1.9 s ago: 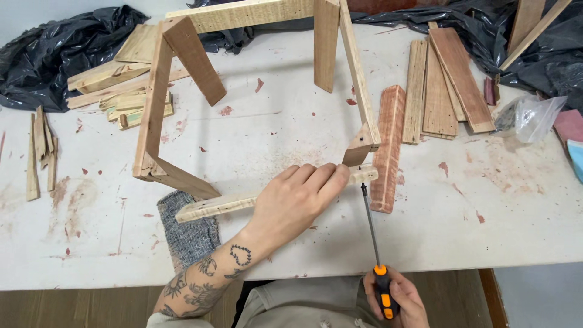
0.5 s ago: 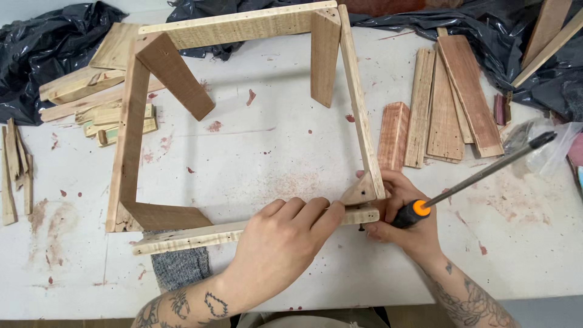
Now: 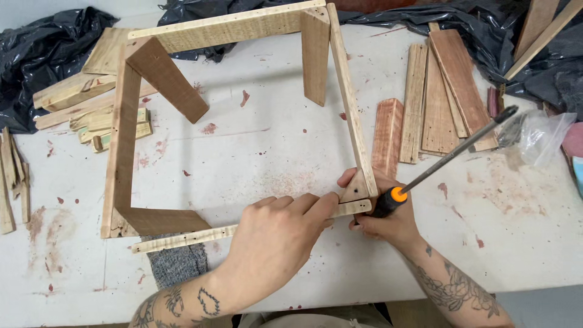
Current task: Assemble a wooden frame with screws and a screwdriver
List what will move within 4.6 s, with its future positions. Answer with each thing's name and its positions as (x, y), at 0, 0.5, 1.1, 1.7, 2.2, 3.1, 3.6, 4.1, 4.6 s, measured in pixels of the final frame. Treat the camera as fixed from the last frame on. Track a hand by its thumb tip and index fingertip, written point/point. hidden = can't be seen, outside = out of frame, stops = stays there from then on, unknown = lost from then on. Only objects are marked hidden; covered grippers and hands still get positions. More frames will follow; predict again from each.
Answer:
black and orange screwdriver: (401, 192) (401, 185) (402, 159) (467, 287) (464, 295) (459, 293) (453, 272) (452, 272) (447, 284)
wooden frame with legs: (237, 126) (235, 124) (238, 120) (255, 118) (256, 117) (256, 117) stops
pale wooden slat with drilled holes: (251, 228) (252, 232) (365, 199) (383, 161) (385, 161) (386, 157) stops
small dark screw: (355, 221) (355, 220) (363, 213) (381, 174) (383, 174) (386, 175) (381, 162) (380, 160) (382, 167)
left hand: (321, 217)/(328, 204) (337, 216)/(342, 176) (364, 214)/(375, 185) (371, 172)/(392, 146) (373, 172)/(396, 143) (373, 169)/(391, 141) stops
right hand: (355, 221)/(345, 196) (348, 213)/(370, 213) (353, 191)/(372, 186) outside/(480, 300) (472, 324)/(478, 316) (482, 323)/(473, 315) (460, 319)/(471, 292) (486, 296)/(465, 289) (476, 314)/(478, 273)

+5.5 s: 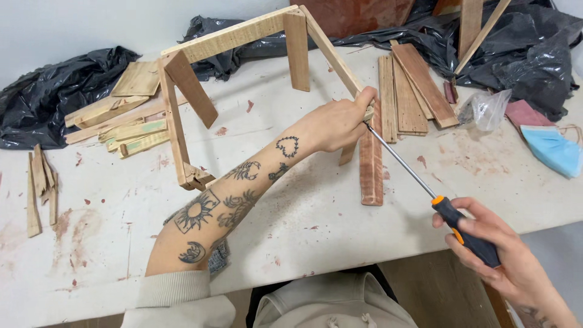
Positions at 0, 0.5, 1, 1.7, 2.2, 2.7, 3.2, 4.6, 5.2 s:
black and orange screwdriver: (437, 199) (438, 198) (441, 194) (440, 189) (443, 186) (442, 182) stops
pale wooden slat with drilled holes: (368, 114) (369, 113) (362, 113) (366, 110) (363, 109) (366, 107) (315, 141) stops
small dark screw: (366, 124) (366, 123) (368, 120) (369, 118) stops
left hand: (357, 124)/(366, 107) (360, 125)/(369, 105) (351, 126)/(351, 98) (360, 120)/(350, 121) (362, 120)/(353, 106) (354, 122)/(376, 79) (356, 117)/(367, 98) stops
right hand: (456, 228)/(451, 219) (469, 219)/(449, 207) (461, 214)/(454, 200) (469, 205)/(449, 196) (461, 202)/(448, 190) (458, 200)/(447, 184) (460, 199)/(446, 182) (460, 202)/(454, 192) (464, 189)/(462, 188)

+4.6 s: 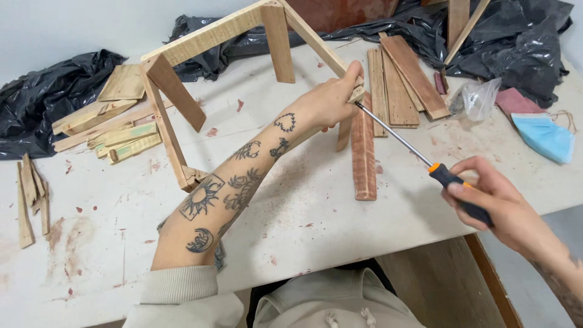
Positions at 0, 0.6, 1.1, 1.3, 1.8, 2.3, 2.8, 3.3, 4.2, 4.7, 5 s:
black and orange screwdriver: (434, 167) (431, 168) (434, 160) (436, 170) (432, 167) (429, 169) (433, 165) (436, 159) (435, 155) stops
right hand: (449, 191)/(444, 181) (453, 177)/(451, 177) (450, 179)/(446, 165) (462, 183)/(448, 173) (457, 179)/(443, 172) (452, 178)/(439, 180) (453, 183)/(433, 177) (453, 176)/(444, 151) (451, 167)/(451, 161) (438, 167)/(449, 155) (445, 167)/(453, 153)

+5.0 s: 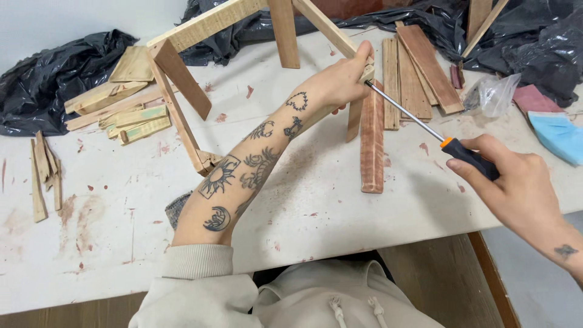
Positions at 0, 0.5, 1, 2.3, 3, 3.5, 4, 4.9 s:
black and orange screwdriver: (445, 142) (442, 145) (469, 182) (422, 137) stops
wooden frame with legs: (260, 77) (261, 77) (265, 83) (262, 83) (270, 84) (266, 85) stops
clear plastic bag of screws: (493, 95) (493, 95) (493, 95) (493, 95) (493, 95) (493, 95) (484, 93) (475, 96)
left hand: (363, 87)/(367, 66) (363, 90)/(366, 68) (310, 149)/(305, 78) (259, 168)/(240, 149) (257, 171)/(244, 157) (252, 172)/(246, 157) (251, 169)/(248, 158) (274, 166)/(261, 154)
right hand: (458, 158)/(468, 144) (461, 152)/(464, 167) (446, 200)/(454, 208) (340, 111)/(346, 86) (345, 113)/(348, 93) (406, 102)/(440, 66) (495, 101)/(489, 97) (477, 98)/(476, 95)

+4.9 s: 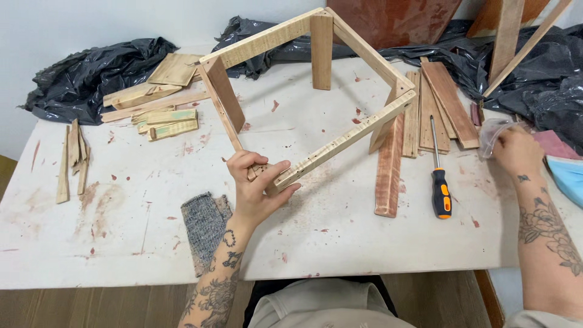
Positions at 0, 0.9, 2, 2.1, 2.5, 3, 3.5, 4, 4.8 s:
wooden frame with legs: (302, 102) (299, 105) (288, 104) (288, 105) (291, 104) (293, 105) (294, 105) (297, 104) (299, 101)
left hand: (296, 178)/(286, 165) (295, 179)/(282, 163) (296, 177)/(292, 167) (296, 177)/(292, 167) (298, 178)/(292, 170) (302, 184)/(292, 174) (296, 193)/(286, 182) (299, 190)/(291, 178) (296, 189)/(288, 175)
right hand: (496, 139)/(494, 136) (515, 144)/(513, 138) (292, 193)/(292, 189) (291, 193)/(292, 188) (293, 201)/(292, 166) (296, 204)/(296, 169) (298, 206)/(298, 171) (296, 204)/(295, 172) (295, 194)/(303, 194)

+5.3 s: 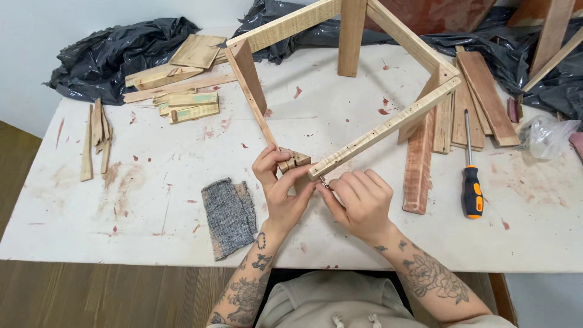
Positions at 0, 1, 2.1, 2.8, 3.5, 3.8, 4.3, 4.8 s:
wooden frame with legs: (339, 87) (338, 89) (340, 90) (336, 89) (318, 97) (321, 106) (329, 100) (331, 99)
pale wooden slat with drilled holes: (386, 128) (386, 129) (387, 129) (385, 130) (385, 128) (404, 125) (420, 112) (423, 107)
small metal screw: (324, 182) (323, 182) (326, 182) (325, 184) (347, 191) (381, 198) (403, 191) (407, 185)
left hand: (320, 178)/(312, 165) (323, 179)/(312, 167) (323, 181)/(313, 167) (323, 181)/(314, 167) (340, 202)/(333, 178) (356, 207)/(368, 186) (366, 187)/(393, 180) (376, 187)/(393, 166)
right hand: (319, 188)/(330, 189) (325, 182)/(336, 189) (323, 188)/(331, 188) (318, 187)/(330, 192) (345, 192)/(350, 200) (383, 198)/(381, 206) (410, 186)/(406, 183) (413, 183)/(410, 180)

